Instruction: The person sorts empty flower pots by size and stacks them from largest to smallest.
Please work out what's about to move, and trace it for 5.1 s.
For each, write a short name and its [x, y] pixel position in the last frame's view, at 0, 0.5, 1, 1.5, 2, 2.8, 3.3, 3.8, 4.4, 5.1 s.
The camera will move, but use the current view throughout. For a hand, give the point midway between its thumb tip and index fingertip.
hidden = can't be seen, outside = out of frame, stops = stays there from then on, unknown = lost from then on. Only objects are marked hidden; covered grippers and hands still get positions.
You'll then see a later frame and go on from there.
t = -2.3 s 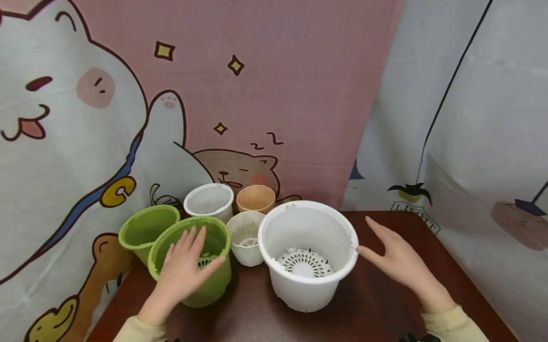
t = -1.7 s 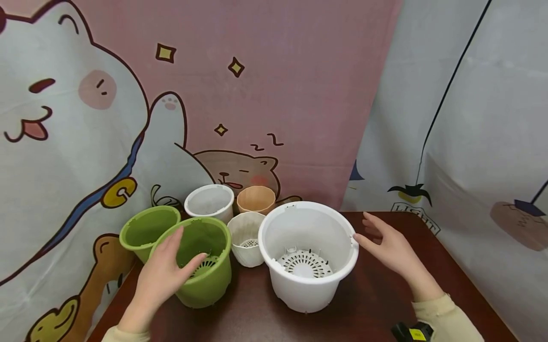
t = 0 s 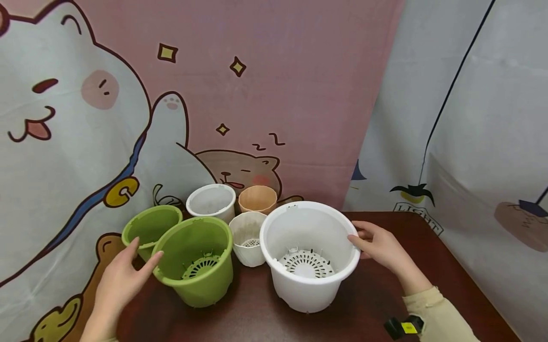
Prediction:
large green flower pot: [193, 261] [193, 261] [193, 261] [193, 261] [193, 261] [193, 261] [192, 262] [186, 263] [183, 255] [178, 239]
left hand: [152, 247] [153, 247] [155, 248] [163, 249] [165, 248] [163, 257] [159, 260] [152, 262] [146, 254] [139, 236]

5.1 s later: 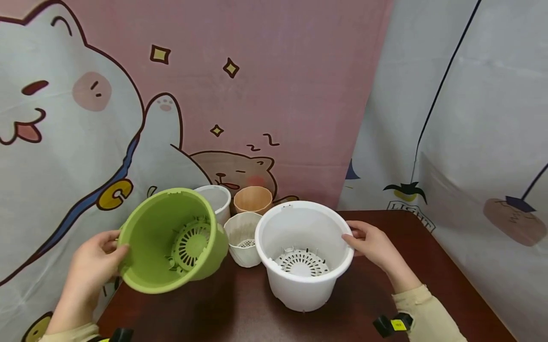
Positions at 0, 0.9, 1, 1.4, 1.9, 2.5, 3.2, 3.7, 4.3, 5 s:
large green flower pot: [172, 240] [185, 211] [190, 208] [208, 199] [232, 193] [258, 194] [284, 207] [293, 216] [298, 225] [300, 232]
left hand: [133, 238] [144, 208] [148, 205] [166, 194] [192, 185] [220, 182] [248, 189] [258, 196] [266, 203] [269, 214]

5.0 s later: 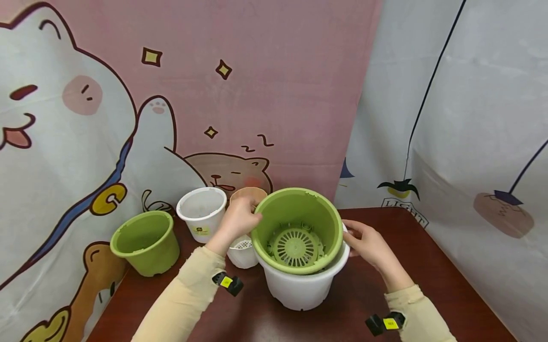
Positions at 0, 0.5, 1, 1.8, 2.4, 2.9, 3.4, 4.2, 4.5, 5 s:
left hand: [265, 214] [267, 219] [269, 219] [273, 212] [270, 208] [260, 214] [253, 217] [236, 225] [225, 227] [207, 231]

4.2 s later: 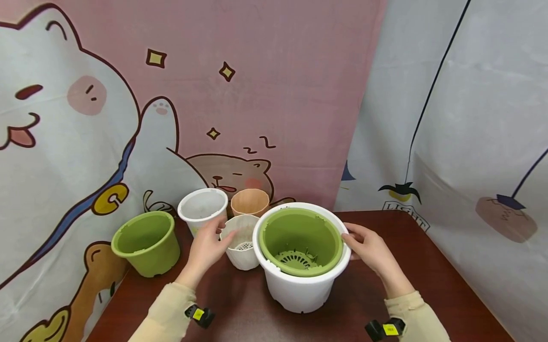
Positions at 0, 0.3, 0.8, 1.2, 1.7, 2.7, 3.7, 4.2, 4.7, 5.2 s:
left hand: [237, 227] [227, 228] [209, 232] [193, 233] [178, 232] [133, 244] [120, 249] [120, 250] [121, 248] [127, 253]

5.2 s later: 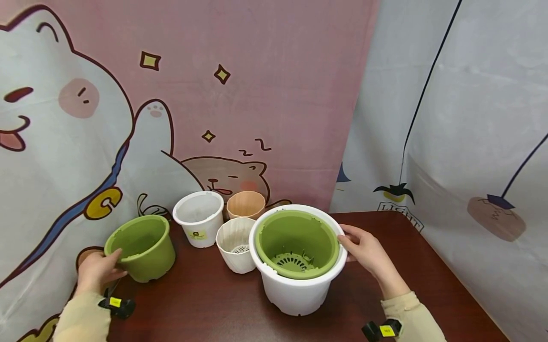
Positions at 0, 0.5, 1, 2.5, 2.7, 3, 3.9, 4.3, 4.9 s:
medium green flower pot: [140, 248] [140, 248] [142, 249] [147, 252] [151, 252] [157, 253] [164, 249] [165, 245] [166, 237]
left hand: [121, 258] [120, 260] [117, 265] [116, 265] [120, 262] [128, 260] [135, 253] [134, 248] [135, 239]

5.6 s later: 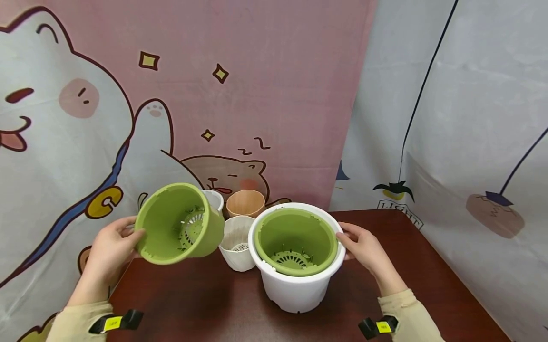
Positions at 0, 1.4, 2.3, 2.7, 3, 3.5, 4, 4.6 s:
medium green flower pot: [178, 224] [207, 200] [234, 194] [248, 192] [259, 195] [273, 204] [282, 214] [287, 223]
left hand: [148, 224] [179, 196] [206, 186] [220, 184] [232, 186] [247, 193] [258, 200] [266, 209]

